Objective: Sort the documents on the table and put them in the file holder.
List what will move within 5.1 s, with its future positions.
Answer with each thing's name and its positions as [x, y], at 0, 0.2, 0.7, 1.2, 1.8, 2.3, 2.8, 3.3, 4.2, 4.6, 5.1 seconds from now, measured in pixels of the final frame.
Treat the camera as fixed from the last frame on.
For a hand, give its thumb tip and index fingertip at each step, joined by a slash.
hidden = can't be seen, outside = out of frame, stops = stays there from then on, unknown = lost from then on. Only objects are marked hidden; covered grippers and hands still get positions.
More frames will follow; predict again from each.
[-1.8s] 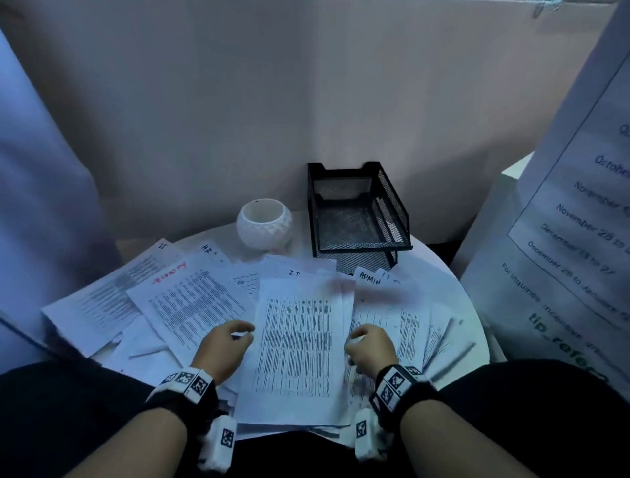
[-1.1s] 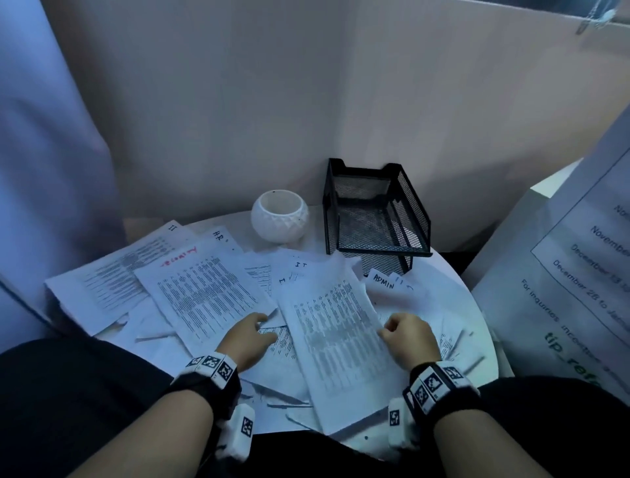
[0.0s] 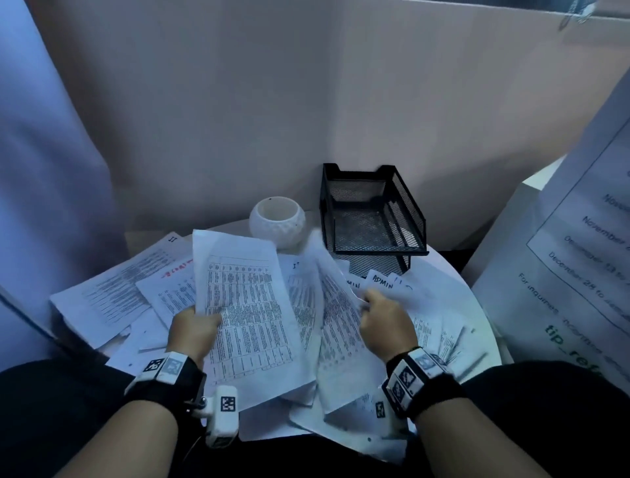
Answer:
printed sheet with table: [248, 317] [249, 315] [227, 264] hidden hidden hidden hidden hidden hidden hidden hidden
printed sheet marked HR: [342, 330] [344, 300] [293, 313] [282, 322] [269, 324] [267, 321] [257, 273] hidden hidden hidden hidden
hole-punched sheet marked HR: [349, 422] [349, 422] [365, 381] [373, 360] [356, 313] [401, 280] [325, 322] [303, 350] [289, 345] [263, 329] hidden
printed sheet marked ADMIN: hidden hidden hidden hidden hidden hidden hidden [382, 339] [451, 277] [337, 300] [293, 325]
left hand: [216, 320]/[215, 321] [217, 320]/[218, 321] [245, 284]/[254, 297] [256, 316]/[254, 320] [239, 318]/[241, 323] [233, 314]/[239, 319] [259, 315]/[265, 312] [265, 323]/[264, 328] [250, 321]/[253, 326] [255, 317]/[261, 317] [263, 316]/[263, 315]
right hand: [368, 307]/[363, 311] [393, 283]/[389, 290] [341, 324]/[337, 322] [401, 351]/[415, 345] [374, 288]/[374, 300] [413, 268]/[426, 278] [366, 305]/[366, 301] [394, 333]/[399, 323] [465, 307]/[466, 299] [377, 307]/[368, 304] [376, 329]/[380, 323]

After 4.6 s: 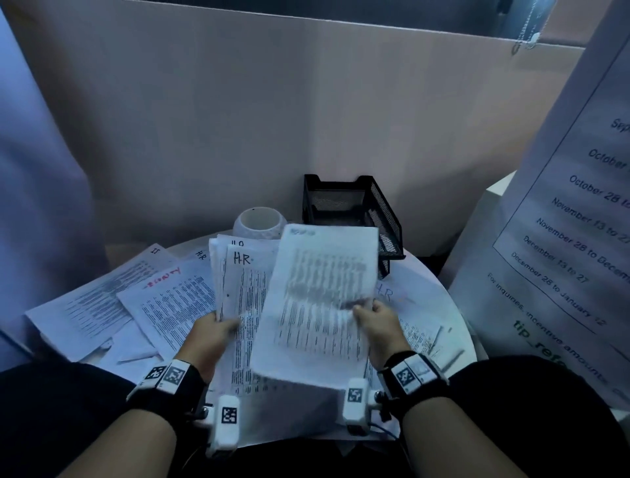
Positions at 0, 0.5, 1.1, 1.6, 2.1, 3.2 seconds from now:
printed sheet marked ADMIN: [318, 304] [275, 329] [266, 332] [258, 329] [259, 319] hidden
papers with ADMIN top sheet: [344, 340] [345, 339] [344, 331] [356, 323] [335, 275] [283, 301]
left hand: [238, 323]/[243, 323] [246, 321]/[245, 321] [235, 323]/[236, 321] [228, 319]/[228, 320] [242, 309]/[245, 310] [247, 312]/[251, 293]
right hand: [356, 308]/[347, 306] [356, 330]/[360, 325] [373, 322]/[370, 335] [384, 295]/[381, 284] [388, 265]/[376, 257] [331, 300]/[334, 293]

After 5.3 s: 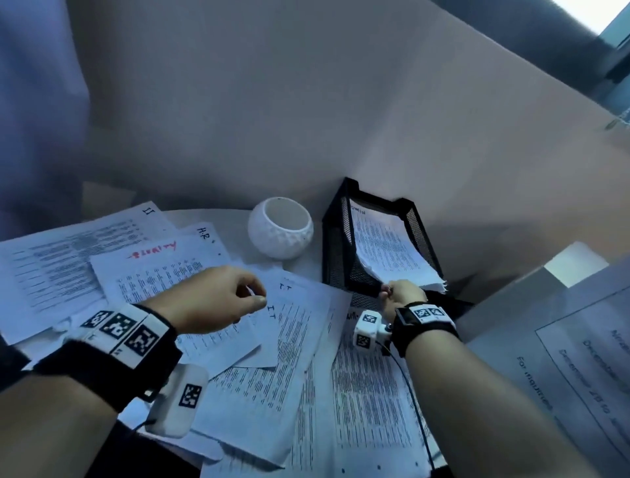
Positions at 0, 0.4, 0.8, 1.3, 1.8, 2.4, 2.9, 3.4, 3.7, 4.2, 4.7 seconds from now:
papers with ADMIN top sheet: [392, 246] [385, 236] [395, 254] stops
printed sheet marked IT: [268, 365] [268, 365] [268, 365] [271, 368] [332, 332] [260, 328] [225, 310] [238, 309] hidden hidden hidden
printed sheet with faint heading: hidden hidden [316, 473] [316, 473] [316, 473] [316, 421] [391, 406] [336, 370] [304, 385] [259, 349] [245, 351]
printed sheet marked Admin: hidden hidden hidden hidden hidden hidden hidden hidden hidden [308, 353] [346, 323]
left hand: [268, 296]/[266, 300] [262, 293]/[261, 296] [264, 314]/[263, 316] [252, 344]/[254, 349] [275, 339]/[262, 307] [218, 328]/[222, 325] [173, 318]/[179, 325] [241, 318]/[244, 320] [250, 338]/[251, 339] [212, 325]/[211, 328] [200, 325]/[207, 327]
right hand: [393, 295]/[395, 286] [377, 265]/[377, 263] [360, 331]/[357, 332] [284, 384]/[294, 376] [365, 356]/[363, 357] [325, 414]/[332, 403] [401, 346]/[401, 347] [356, 361]/[357, 365] [332, 370]/[332, 368] [313, 382]/[318, 371] [375, 350]/[384, 359]

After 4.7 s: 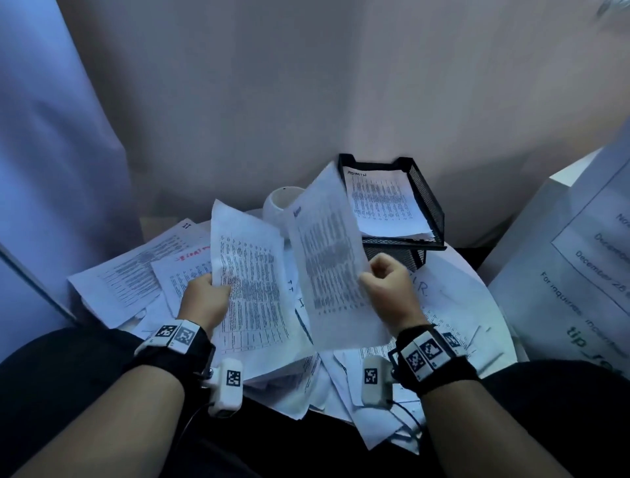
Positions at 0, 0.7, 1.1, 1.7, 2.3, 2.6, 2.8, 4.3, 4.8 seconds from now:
printed sheet marked Admin: [332, 261] [303, 297] [291, 305] [277, 301] [244, 278] hidden hidden hidden hidden
hole-punched sheet marked Tasklist: [388, 319] [388, 319] [375, 330] [367, 330] [314, 309] [308, 305] [306, 307] [243, 285] [272, 269]
papers with blue H.R. top sheet: [439, 325] [439, 325] [439, 325] [439, 325] [439, 325] [439, 325] [439, 325] [384, 302] [324, 320]
left hand: [226, 289]/[231, 290] [254, 261]/[262, 269] [265, 292]/[265, 296] [246, 292]/[247, 294] [241, 291]/[244, 287] [261, 264]/[264, 281] [271, 300]/[268, 300] [212, 289]/[214, 290] [260, 293]/[266, 298]
right hand: [362, 279]/[368, 283] [345, 319]/[344, 300] [396, 326]/[403, 316] [412, 339]/[407, 341] [354, 317]/[354, 315] [343, 323]/[342, 315] [347, 320]/[351, 316] [387, 339]/[392, 335] [350, 334]/[354, 330]

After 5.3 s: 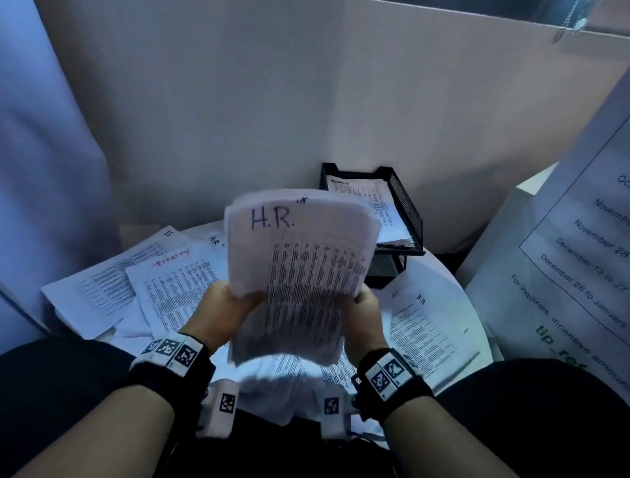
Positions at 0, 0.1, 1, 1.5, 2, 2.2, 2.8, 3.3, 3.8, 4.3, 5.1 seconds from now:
papers with blue H.R. top sheet: [300, 278] [300, 276] [276, 252] [329, 226] [364, 212] [352, 202] [362, 202] stops
printed sheet with large IT heading: [328, 348] [328, 348] [328, 348] [328, 348] [328, 348] [328, 348] [328, 348] [329, 353] [303, 294] [274, 282] [255, 279]
printed sheet with large ADMIN heading: hidden hidden hidden hidden hidden hidden hidden hidden hidden [350, 355] [358, 269]
left hand: [266, 293]/[261, 298] [266, 291]/[264, 291] [252, 280]/[253, 279] [254, 264]/[259, 260] [253, 269]/[259, 266] [252, 270]/[258, 268] [251, 272]/[258, 270] [257, 293]/[263, 291] [276, 307]/[270, 302] [245, 295]/[243, 308] [228, 297]/[230, 305]
right hand: [334, 292]/[329, 288] [340, 293]/[333, 282] [322, 319]/[337, 320] [355, 299]/[353, 296] [392, 254]/[388, 246] [376, 242]/[370, 237] [369, 250]/[364, 250] [371, 334]/[369, 327] [344, 305]/[343, 298] [376, 347]/[399, 336] [393, 256]/[393, 263]

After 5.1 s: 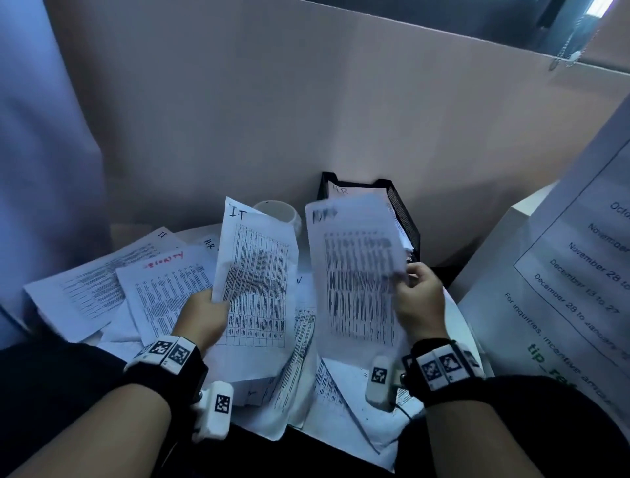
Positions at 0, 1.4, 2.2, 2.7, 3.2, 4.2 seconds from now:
printed sheet with large IT heading: [256, 288] [261, 262] [247, 259] [270, 255] [259, 258] [260, 256]
printed sheet with large ADMIN heading: [358, 281] [294, 320] [281, 314] hidden hidden hidden
printed sheet with small HR heading: hidden [391, 348] [418, 264] [304, 325] [287, 320] [288, 316]
printed sheet with small Admin heading: hidden hidden hidden [413, 339] [393, 343] [432, 271]
left hand: [224, 304]/[226, 313] [253, 316]/[258, 316] [246, 305]/[250, 310] [264, 293]/[270, 297] [248, 315]/[247, 324] [252, 312]/[251, 323]
right hand: [394, 270]/[394, 277] [412, 365]/[420, 372] [437, 294]/[439, 286] [343, 331]/[343, 327] [401, 362]/[406, 357] [431, 314]/[433, 303]

